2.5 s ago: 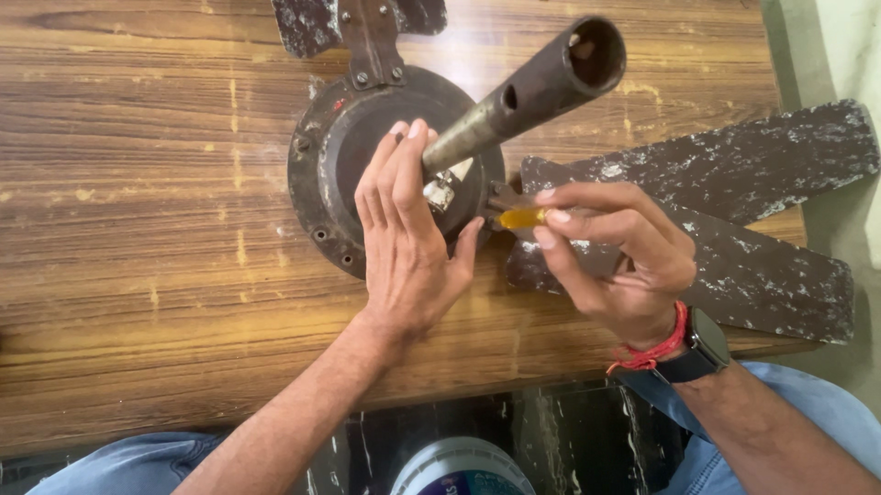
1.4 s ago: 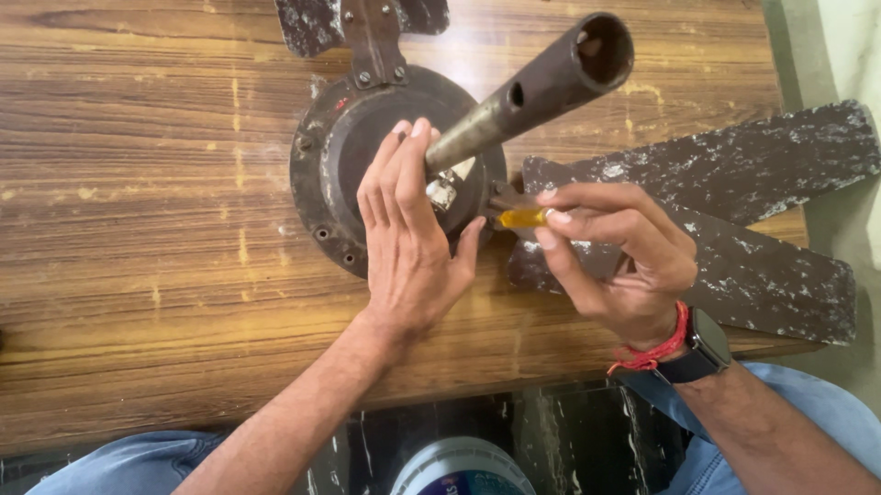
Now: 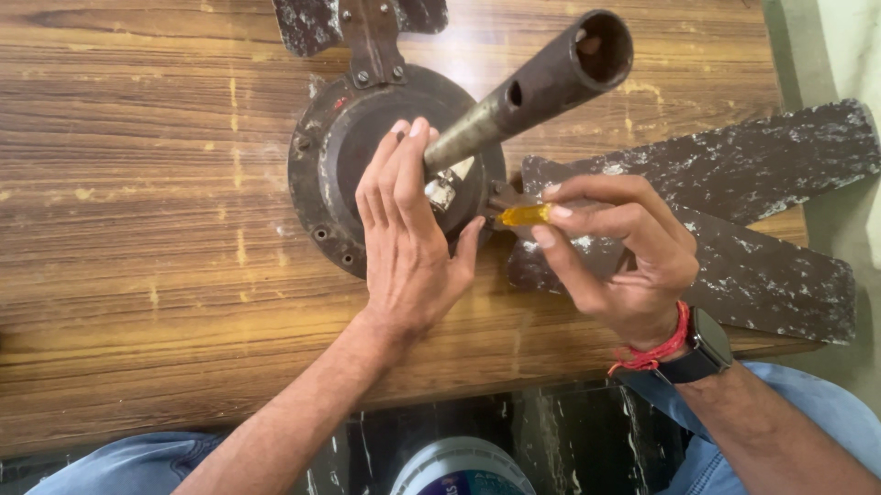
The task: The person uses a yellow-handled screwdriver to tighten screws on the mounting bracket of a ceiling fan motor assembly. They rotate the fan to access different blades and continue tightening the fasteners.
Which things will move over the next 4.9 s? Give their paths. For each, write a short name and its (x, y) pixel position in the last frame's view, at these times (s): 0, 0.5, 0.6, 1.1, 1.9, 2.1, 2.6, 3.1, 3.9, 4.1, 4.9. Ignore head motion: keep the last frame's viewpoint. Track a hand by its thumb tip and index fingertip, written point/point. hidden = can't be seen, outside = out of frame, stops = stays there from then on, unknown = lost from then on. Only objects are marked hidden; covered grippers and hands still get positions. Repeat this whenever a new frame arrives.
right hand: (539, 229)/(562, 220) (542, 226)/(562, 217) (544, 227)/(561, 219) (537, 226)/(554, 218) (546, 218)/(557, 214) (542, 222)/(557, 214) (543, 220)/(557, 214) (543, 217)/(561, 212) (534, 221)/(560, 210) (534, 226)/(556, 206) (531, 230)/(556, 198)

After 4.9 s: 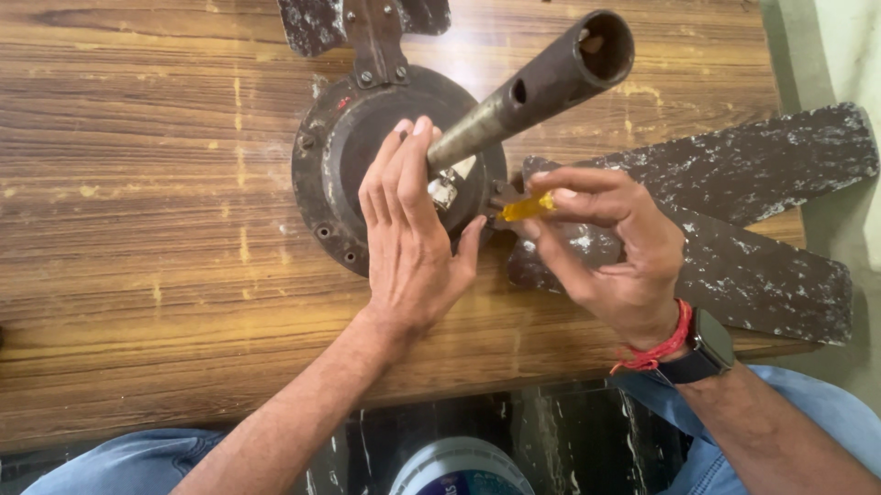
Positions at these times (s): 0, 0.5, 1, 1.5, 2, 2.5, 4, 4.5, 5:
yellow-handled screwdriver: (524, 208) (525, 209) (521, 209) (529, 206) (521, 210) (526, 209) (532, 221) (522, 258) (509, 282)
ceiling fan with downrod and two blades: (399, 172) (400, 172) (399, 173) (400, 173) (400, 173) (400, 172) (401, 177) (402, 208) (391, 240)
left hand: (474, 217)/(423, 139) (475, 217)/(422, 140) (475, 217)/(422, 141) (473, 219)/(421, 140) (472, 218)/(420, 140) (474, 218)/(422, 140) (474, 221)/(421, 136) (471, 246)/(422, 154) (455, 274)/(407, 186)
right hand: (532, 230)/(557, 199) (530, 230)/(557, 206) (530, 229)/(549, 203) (531, 227)/(570, 199) (530, 232)/(551, 205) (525, 230)/(556, 206) (533, 226)/(570, 212) (522, 262)/(556, 258) (508, 280)/(533, 286)

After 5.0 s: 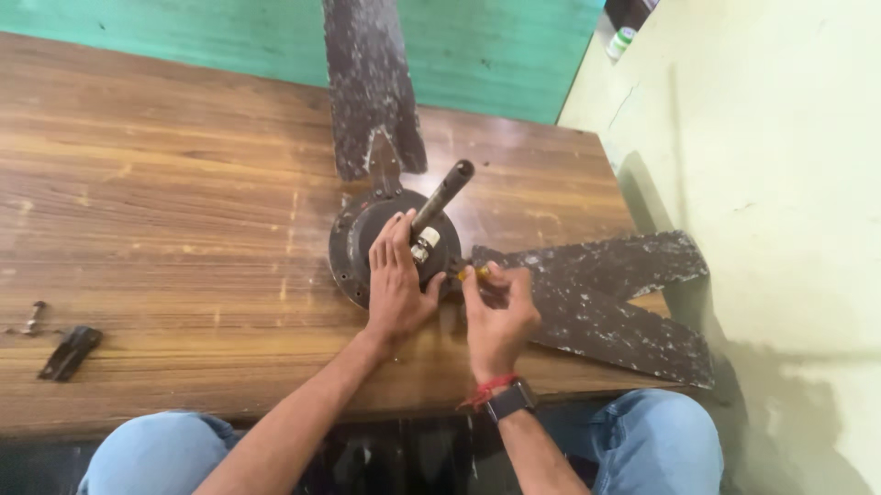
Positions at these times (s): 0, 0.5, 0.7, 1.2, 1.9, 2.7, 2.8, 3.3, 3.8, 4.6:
yellow-handled screwdriver: (472, 272) (491, 309) (480, 333) (466, 337) (475, 332) (483, 320) (486, 319) (493, 307) (497, 315) (509, 319)
ceiling fan with downrod and two blades: (395, 249) (405, 255) (403, 252) (387, 223) (378, 216) (392, 214) (396, 214) (390, 203) (401, 202) (402, 188)
left hand: (439, 275)/(405, 211) (423, 271)/(414, 214) (423, 260)/(413, 200) (405, 225)/(392, 166) (397, 230)/(366, 168) (431, 218)/(400, 170) (437, 213)/(401, 171) (426, 210)/(387, 177) (416, 214)/(407, 170) (436, 207)/(415, 140)
right hand: (472, 271)/(488, 274) (498, 308)/(517, 298) (487, 329)/(503, 313) (475, 330)/(489, 311) (485, 320)/(490, 294) (489, 311)/(492, 288) (495, 307)/(498, 288) (503, 293)/(505, 274) (509, 302)/(509, 284) (513, 290)/(499, 277)

